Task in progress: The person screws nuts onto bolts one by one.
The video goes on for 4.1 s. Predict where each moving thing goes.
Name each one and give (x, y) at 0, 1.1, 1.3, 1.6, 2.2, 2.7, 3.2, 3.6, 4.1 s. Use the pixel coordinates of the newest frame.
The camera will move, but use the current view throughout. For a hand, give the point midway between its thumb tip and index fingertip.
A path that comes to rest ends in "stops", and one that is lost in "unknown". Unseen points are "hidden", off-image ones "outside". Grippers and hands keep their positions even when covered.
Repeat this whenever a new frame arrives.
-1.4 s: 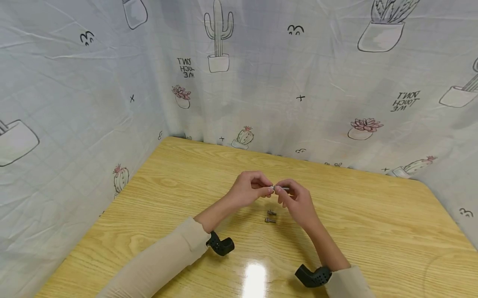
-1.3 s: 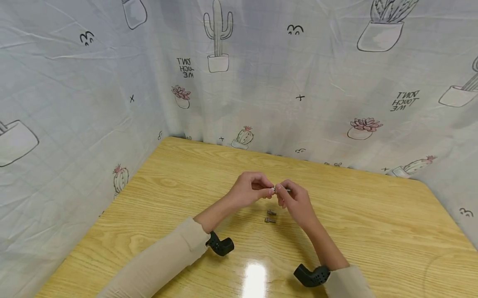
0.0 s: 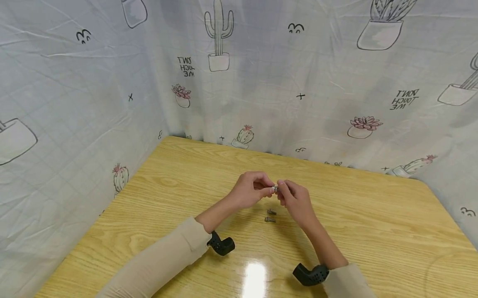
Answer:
long silver bolt with nut: (276, 190) (277, 193) (277, 189) (280, 189) (279, 188) (276, 187) (274, 199) (271, 205) (271, 204)
left hand: (272, 191) (274, 194) (272, 191) (272, 190) (272, 188) (268, 188) (266, 201) (262, 204) (263, 205)
right hand: (276, 190) (278, 193) (276, 187) (274, 189) (273, 187) (282, 191) (278, 203) (274, 209) (277, 209)

